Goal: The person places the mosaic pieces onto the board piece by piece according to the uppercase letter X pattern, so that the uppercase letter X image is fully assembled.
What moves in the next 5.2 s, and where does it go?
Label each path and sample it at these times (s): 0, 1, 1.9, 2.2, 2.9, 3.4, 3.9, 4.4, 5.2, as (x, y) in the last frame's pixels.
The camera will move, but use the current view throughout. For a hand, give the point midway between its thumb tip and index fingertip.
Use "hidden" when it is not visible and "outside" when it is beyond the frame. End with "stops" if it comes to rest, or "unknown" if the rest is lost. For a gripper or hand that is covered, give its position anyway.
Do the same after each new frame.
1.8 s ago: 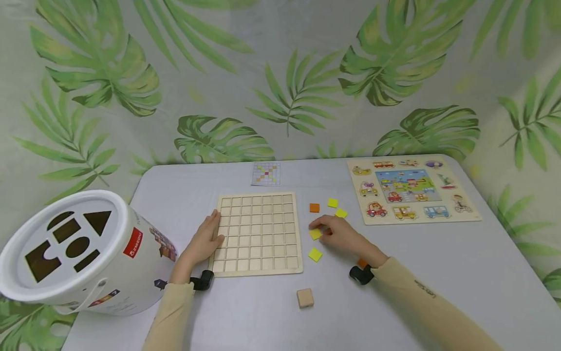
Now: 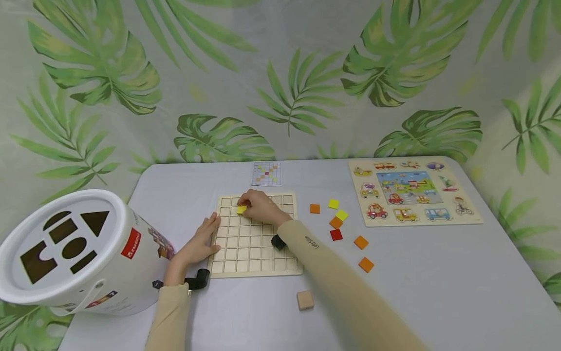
orange square tile: (315, 209) (315, 209) (315, 208) (310, 208) (278, 207) stops
yellow square tile: (333, 204) (333, 204) (333, 204) (333, 204) (333, 204) (333, 204) (332, 203) (331, 203) (251, 216)
right hand: (245, 209) (265, 202) (318, 209) (313, 208) (282, 208) (291, 204) (337, 201) (334, 204) (257, 217)

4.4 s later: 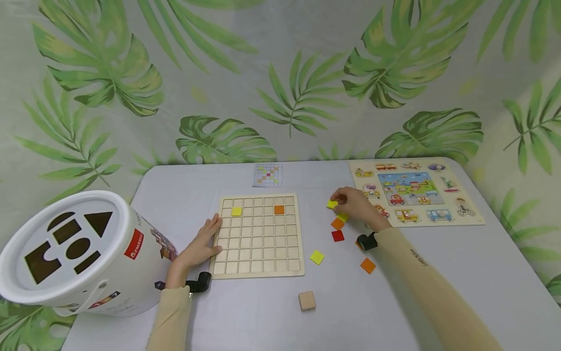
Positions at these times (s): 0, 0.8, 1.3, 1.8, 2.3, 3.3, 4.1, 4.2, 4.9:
yellow square tile: (332, 204) (253, 217) (247, 221) stops
orange square tile: (337, 223) (337, 223) (337, 223) (337, 223) (337, 223) (317, 216) (269, 219) stops
right hand: (335, 205) (259, 218) (251, 221) (289, 211) (340, 221) (319, 217) (272, 220) (272, 220) (316, 214)

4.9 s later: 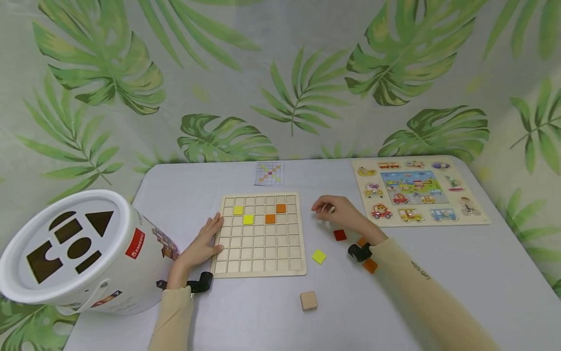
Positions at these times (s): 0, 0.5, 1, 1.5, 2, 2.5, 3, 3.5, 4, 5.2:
red square tile: (340, 235) (339, 235) (332, 229) (289, 226) (262, 228) stops
orange square tile: (363, 241) (363, 241) (363, 241) (363, 241) (363, 241) (363, 241) (364, 242) (364, 243) (363, 242) (248, 238)
right hand: (318, 213) (345, 234) (335, 230) (294, 226) (266, 228) (264, 229) (305, 220) (369, 237) (365, 242) (252, 240)

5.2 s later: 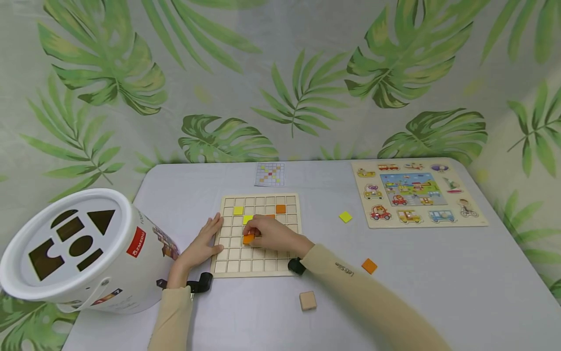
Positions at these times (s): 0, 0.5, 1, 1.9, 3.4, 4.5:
yellow square tile: (318, 256) (318, 256) (318, 256) (318, 256) (271, 240) (271, 240)
right hand: (252, 240) (251, 241) (277, 233) (321, 256) (287, 236) (372, 263)

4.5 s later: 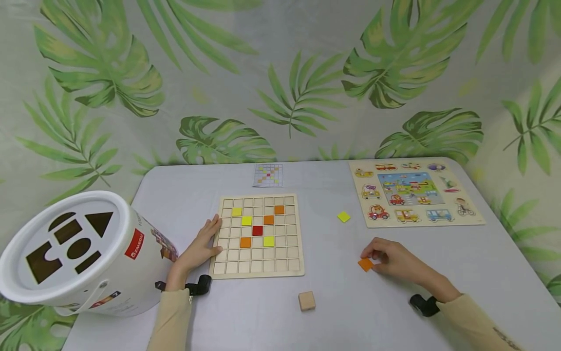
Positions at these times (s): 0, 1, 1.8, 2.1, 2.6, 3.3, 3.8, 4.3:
orange square tile: (366, 263) (282, 249) (234, 255) stops
yellow square tile: (344, 216) (344, 216) (344, 216) (344, 216) (344, 216) (344, 217) (317, 225) (282, 249)
right hand: (370, 262) (287, 250) (240, 253) (239, 253) (303, 223) (345, 218) (319, 226) (286, 250)

